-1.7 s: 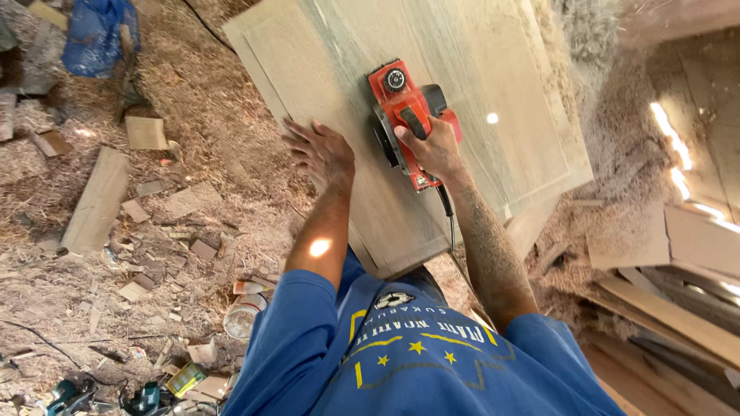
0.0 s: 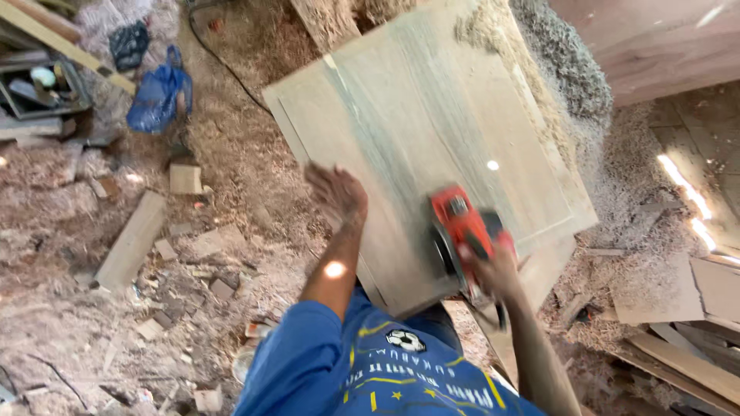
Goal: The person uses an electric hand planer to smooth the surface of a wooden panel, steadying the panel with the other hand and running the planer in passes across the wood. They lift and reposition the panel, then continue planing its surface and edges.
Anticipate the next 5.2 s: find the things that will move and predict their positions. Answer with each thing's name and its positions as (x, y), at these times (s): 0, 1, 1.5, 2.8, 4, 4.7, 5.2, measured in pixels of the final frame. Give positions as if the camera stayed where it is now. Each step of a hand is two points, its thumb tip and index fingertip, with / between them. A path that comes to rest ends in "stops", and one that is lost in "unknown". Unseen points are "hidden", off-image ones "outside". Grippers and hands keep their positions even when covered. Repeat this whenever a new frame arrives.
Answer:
red electric hand planer: (467, 240) (459, 224) (424, 149) (420, 120) (475, 224) (441, 150) (419, 101)
left hand: (342, 166)/(311, 165) (366, 164)/(334, 154) (366, 167)/(335, 158) (369, 168)/(338, 160) (373, 164)/(339, 161) stops
right hand: (460, 250)/(464, 246) (454, 235)/(462, 235) (412, 155)/(422, 158) (411, 123)/(414, 119) (467, 238)/(474, 237) (430, 153)/(439, 156) (403, 97)/(416, 107)

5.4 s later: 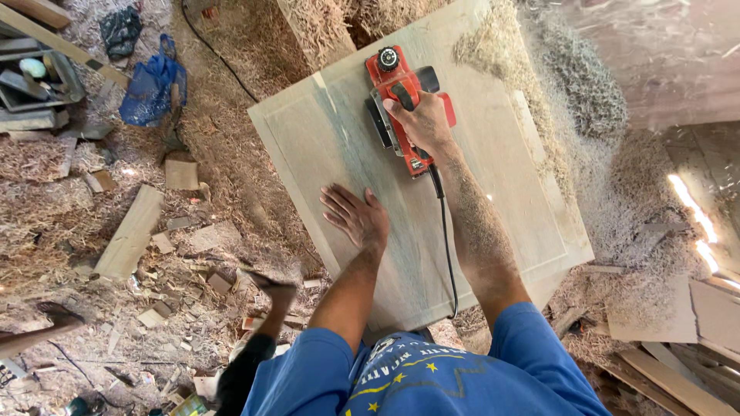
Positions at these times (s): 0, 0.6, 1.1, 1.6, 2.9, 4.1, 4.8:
red electric hand planer: (402, 107) (383, 54) (496, 289) (496, 283) (437, 140) (475, 198) (507, 264)
left hand: (367, 189)/(331, 185) (369, 191)/(333, 186) (367, 184)/(331, 179) (364, 183)/(329, 179) (367, 188)/(332, 185) (366, 189)/(331, 184) (392, 193)/(354, 188)
right hand: (387, 103)/(401, 111) (364, 44)/(377, 57) (492, 304)/(496, 307) (491, 300)/(499, 307) (424, 138)/(438, 150) (472, 206)/(469, 191) (505, 278)/(506, 280)

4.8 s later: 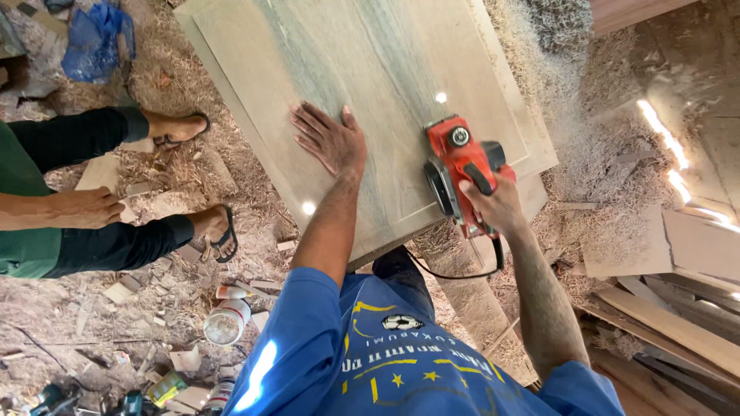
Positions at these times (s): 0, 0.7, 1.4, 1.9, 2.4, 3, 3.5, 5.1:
red electric hand planer: (467, 172) (430, 101) (391, 15) outside outside (497, 219) (480, 167) outside
left hand: (344, 109)/(303, 106) (346, 108)/(304, 104) (349, 110)/(307, 105) (347, 108)/(307, 105) (350, 117)/(309, 112) (344, 114)/(304, 109) (344, 115)/(304, 110) (350, 125)/(309, 121)
right hand: (465, 186)/(467, 191) (421, 97)/(437, 115) outside/(401, 22) outside outside (495, 238)/(500, 239) (476, 183)/(485, 186) outside

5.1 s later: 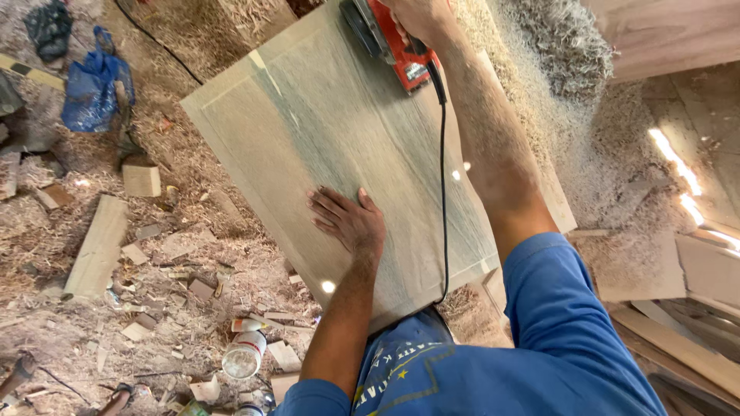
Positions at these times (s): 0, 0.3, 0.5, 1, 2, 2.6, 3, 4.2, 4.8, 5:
red electric hand planer: (395, 32) (456, 134) (494, 198) (515, 249) (473, 147) (437, 64) (420, 31) (537, 253) (515, 194) (501, 168)

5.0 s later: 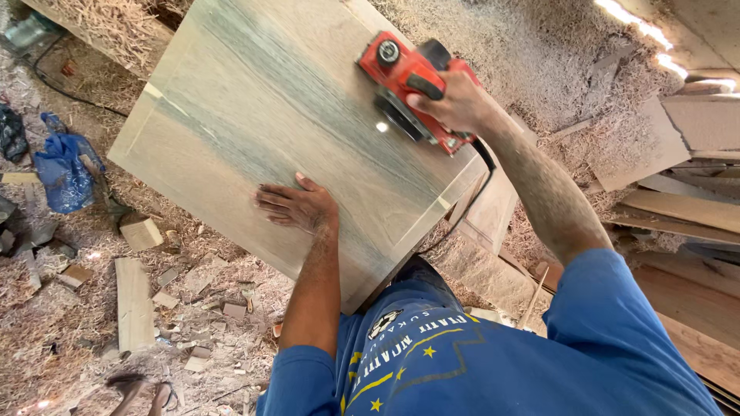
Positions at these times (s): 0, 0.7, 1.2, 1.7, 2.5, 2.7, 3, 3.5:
red electric hand planer: (416, 91) (333, 15) outside outside (507, 288) (501, 297) (484, 283) (484, 262)
left hand: (299, 174)/(260, 187) (301, 171)/(264, 184) (304, 173)/(267, 187) (305, 173)/(267, 186) (311, 177)/(267, 178) (320, 228)/(278, 229) (323, 253)/(296, 260) (311, 260)/(284, 264)
right hand: (412, 101)/(420, 100) (316, 5)/(349, 23) outside outside (498, 308)/(506, 298) (493, 320)/(500, 306) (480, 307)/(489, 292) (486, 282)/(490, 267)

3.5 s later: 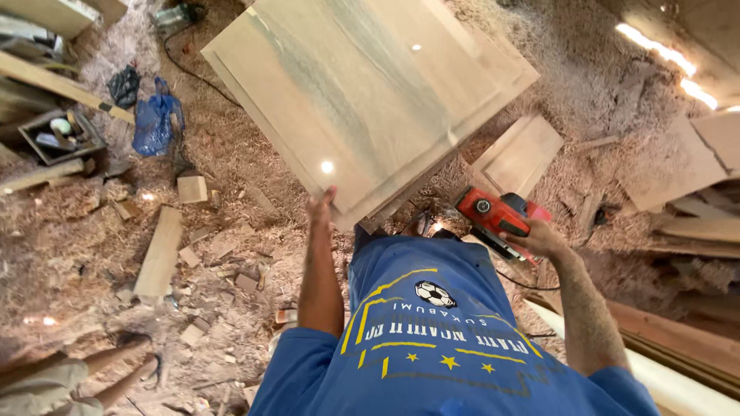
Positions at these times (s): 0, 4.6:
red electric hand planer: (499, 221) (573, 225)
wooden panel with gray streaks: (353, 87) (701, 141)
left hand: (337, 185)/(311, 197) outside
right hand: (500, 237)/(506, 231) outside

